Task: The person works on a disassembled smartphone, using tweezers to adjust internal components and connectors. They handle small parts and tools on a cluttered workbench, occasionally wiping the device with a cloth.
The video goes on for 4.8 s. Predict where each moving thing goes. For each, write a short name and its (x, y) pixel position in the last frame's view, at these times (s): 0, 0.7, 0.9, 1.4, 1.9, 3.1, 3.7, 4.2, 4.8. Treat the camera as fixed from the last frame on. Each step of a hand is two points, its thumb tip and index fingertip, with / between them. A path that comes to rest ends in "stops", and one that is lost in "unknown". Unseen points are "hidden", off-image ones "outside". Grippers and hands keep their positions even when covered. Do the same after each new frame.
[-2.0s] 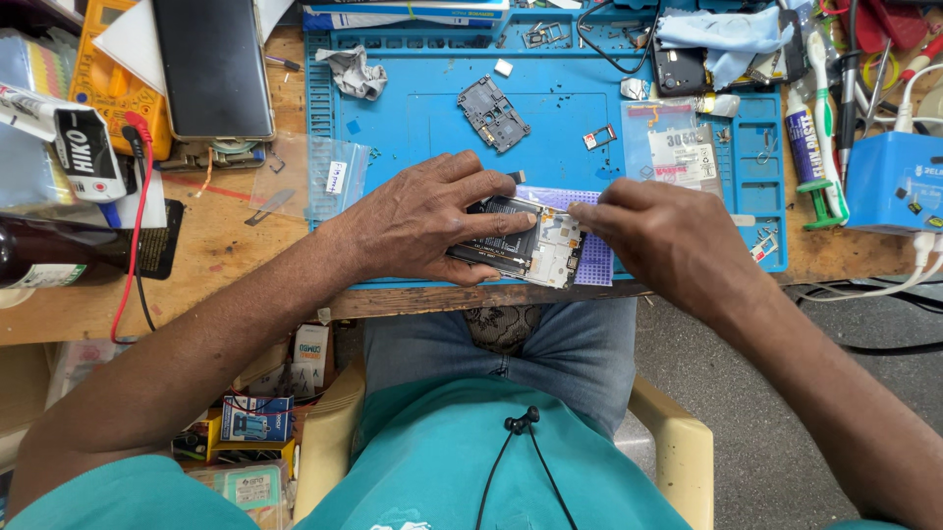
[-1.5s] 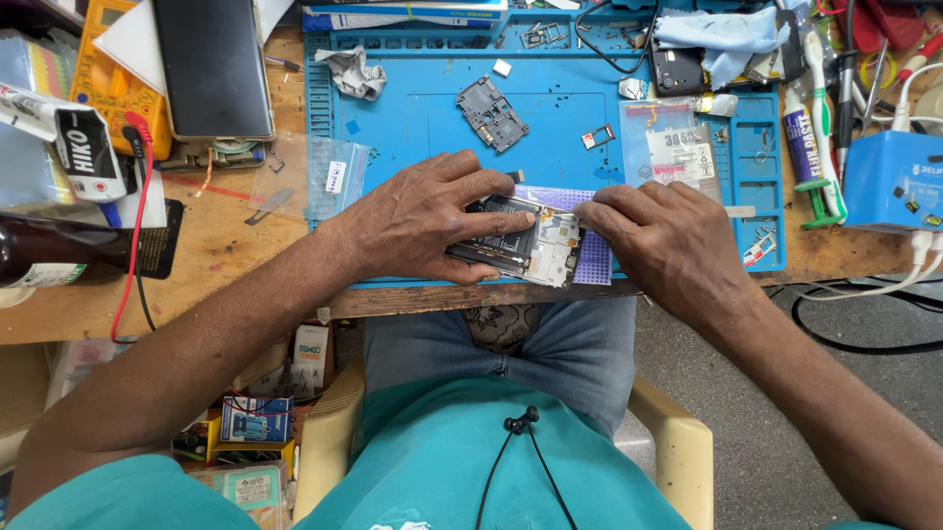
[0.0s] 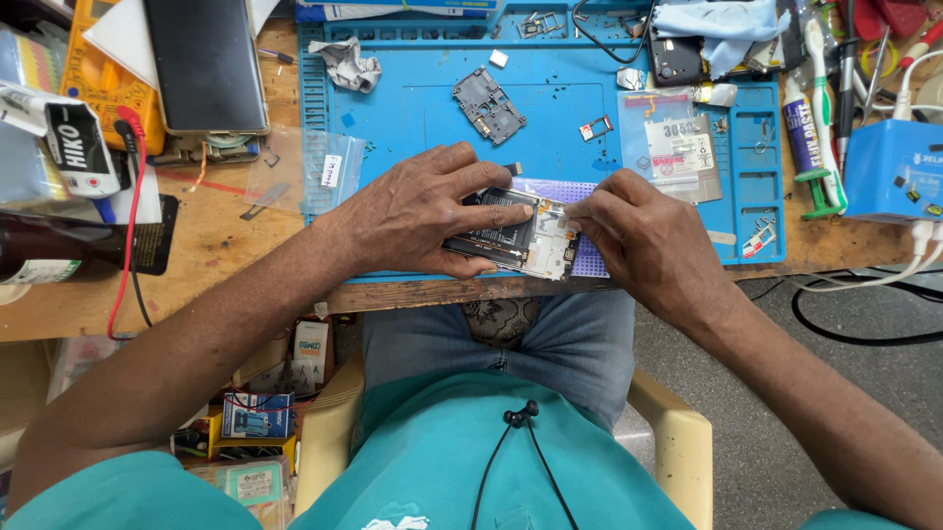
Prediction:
long metal tweezers: (641, 225) (638, 239) (637, 238) (636, 234) (627, 237) (622, 231) (641, 232) (637, 235) hidden
right hand: (576, 225)/(578, 211) (576, 229)/(578, 215) (577, 230)/(576, 214) (571, 227)/(576, 215) (576, 228)/(580, 216) (570, 225)/(571, 214) (573, 223)/(580, 211) (568, 225)/(579, 214) (684, 185)/(680, 159)

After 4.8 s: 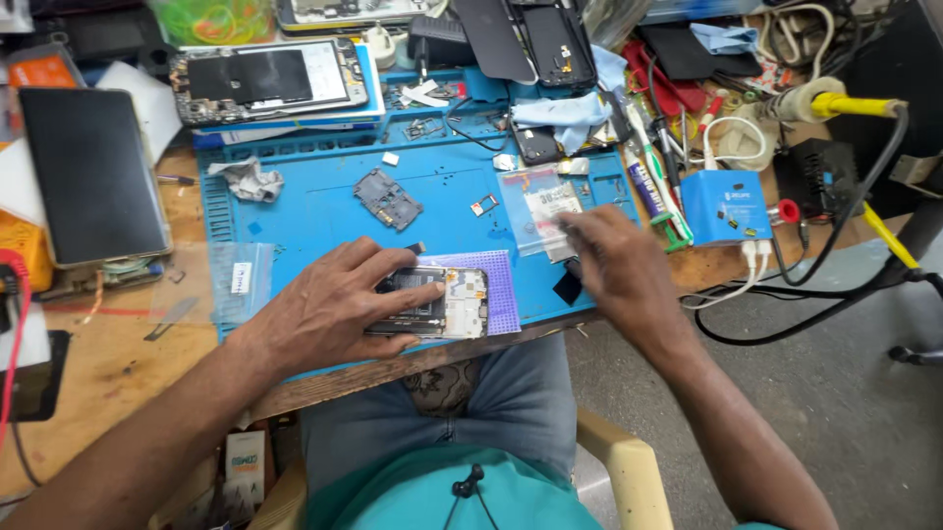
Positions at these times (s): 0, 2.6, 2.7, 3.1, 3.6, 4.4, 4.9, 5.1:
long metal tweezers: hidden (567, 225) (578, 234) (584, 238) (593, 243) (599, 246) (609, 229) (609, 228)
clear zip bag with red stripe: (530, 205) (530, 205) (530, 205) (530, 205) (530, 205) (535, 227) (553, 259) (553, 259)
right hand: (568, 240)/(560, 219) (630, 210)/(640, 194) (639, 217)/(648, 205) (657, 229)/(660, 216) (660, 232)/(665, 213) (593, 243)/(599, 230) (608, 238)/(616, 221) (608, 238)/(614, 222)

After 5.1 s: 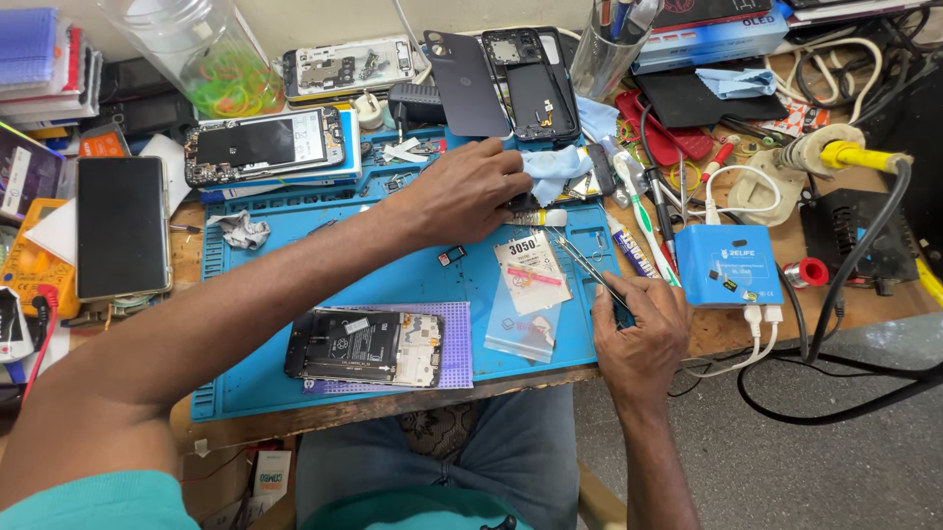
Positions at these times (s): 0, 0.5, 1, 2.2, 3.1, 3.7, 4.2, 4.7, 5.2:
left hand: (501, 213)/(515, 192) (513, 213)/(533, 212) (518, 224)/(534, 224) (507, 219)/(497, 209) (539, 221)/(524, 210) (532, 222)/(532, 219) (492, 228)/(507, 231) (478, 222)/(516, 221) (504, 226)/(493, 221)

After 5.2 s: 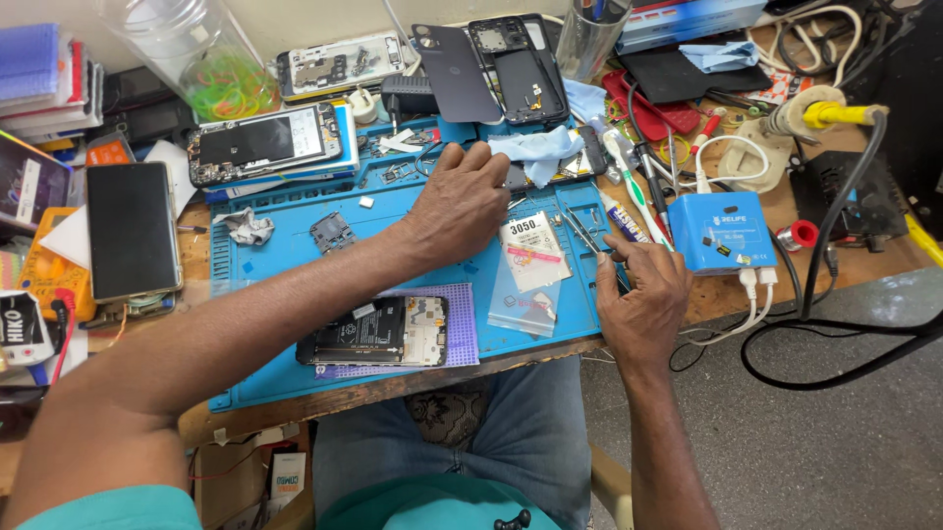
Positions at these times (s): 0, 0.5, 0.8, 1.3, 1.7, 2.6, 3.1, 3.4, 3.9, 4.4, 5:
disassembled smartphone with exposed battery: (371, 331) (371, 331) (371, 331) (371, 331) (371, 331) (387, 338) (389, 338) (387, 337) (381, 338) (381, 316) (388, 314)
left hand: (500, 211)/(489, 207) (514, 202)/(501, 201) (517, 197)/(507, 199) (509, 196)/(503, 196) (450, 350)/(449, 334) (408, 382)/(397, 302) (411, 387)/(399, 302) (407, 387)/(398, 305) (403, 393)/(388, 305) (385, 325)/(377, 298) (387, 320)/(380, 298)
right hand: (601, 260)/(606, 240) (607, 255)/(613, 239) (607, 251)/(613, 232) (612, 253)/(617, 232) (481, 347)/(482, 331) (464, 325)/(448, 311) (466, 321)/(449, 308) (465, 303)/(457, 292) (462, 325)/(453, 310) (466, 303)/(459, 288) (478, 284)/(474, 271)

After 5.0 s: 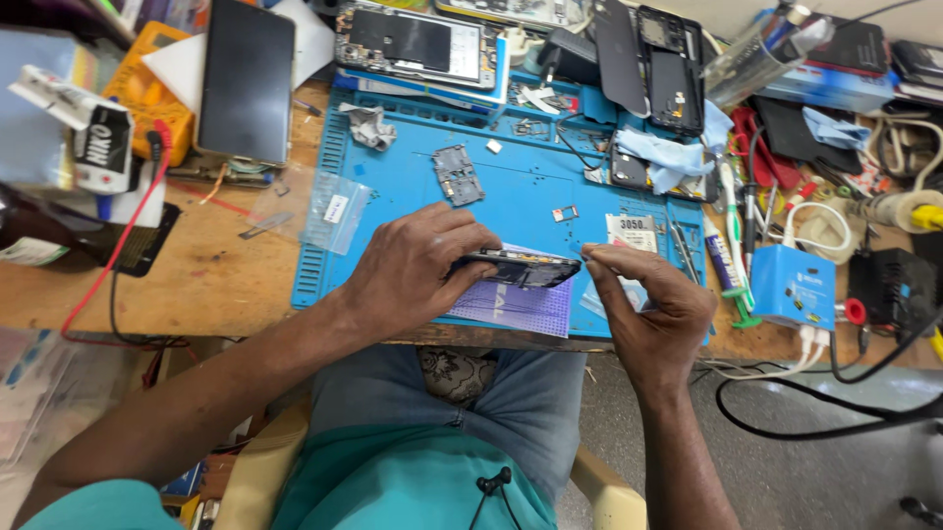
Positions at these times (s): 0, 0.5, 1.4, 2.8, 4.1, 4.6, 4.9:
long metal tweezers: (684, 253) (684, 253) (708, 348) (665, 334) (675, 310) (631, 336) (599, 349)
left hand: (489, 270)/(489, 247) (488, 274)/(487, 253) (506, 273)/(500, 255) (508, 267)/(501, 250) stops
right hand: (591, 265)/(596, 252) (593, 278)/(595, 259) (721, 312)/(705, 283) (592, 291)/(591, 278) (593, 280)/(582, 268) (571, 285)/(573, 278) (557, 290)/(561, 286)

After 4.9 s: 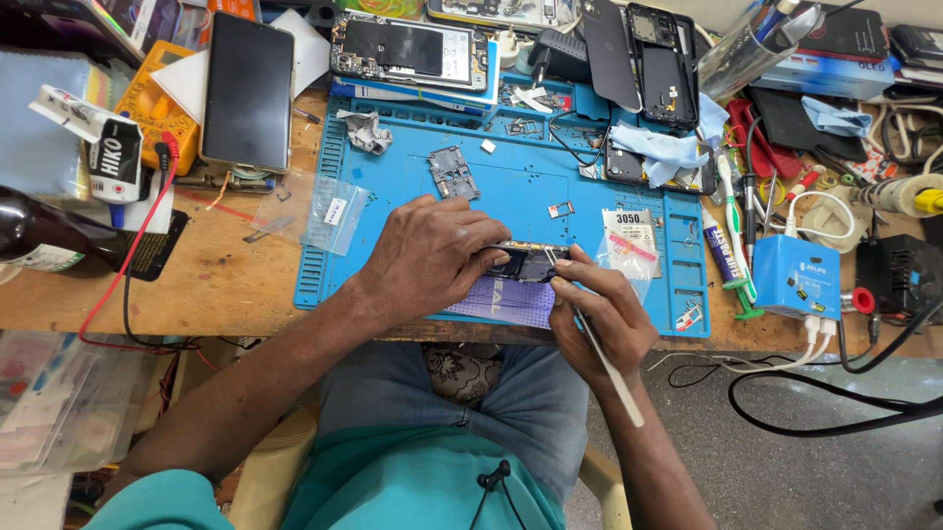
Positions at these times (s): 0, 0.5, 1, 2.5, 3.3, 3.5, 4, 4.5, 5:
disassembled smartphone with exposed battery: (510, 261) (507, 263) (506, 262) (510, 261) (514, 266) (512, 269) (528, 243) (493, 248) (515, 274)
long metal tweezers: (595, 342) (654, 314) (639, 320) (589, 344) (634, 333) (647, 328) (637, 334) (500, 368) (558, 389)
left hand: (507, 261)/(499, 242) (508, 264)/(500, 247) (508, 261)/(500, 244) (509, 259)/(500, 241) (510, 267)/(503, 247) (510, 270)/(503, 252) (511, 253)/(504, 233) (481, 244)/(481, 225) (510, 250)/(518, 211)
right hand: (554, 286)/(557, 281) (583, 276)/(571, 267) (571, 274)/(567, 263) (551, 285)/(553, 279) (587, 281)/(593, 273) (587, 282)/(591, 271) (632, 284)/(627, 245) (493, 323)/(501, 286) (541, 341)/(559, 303)

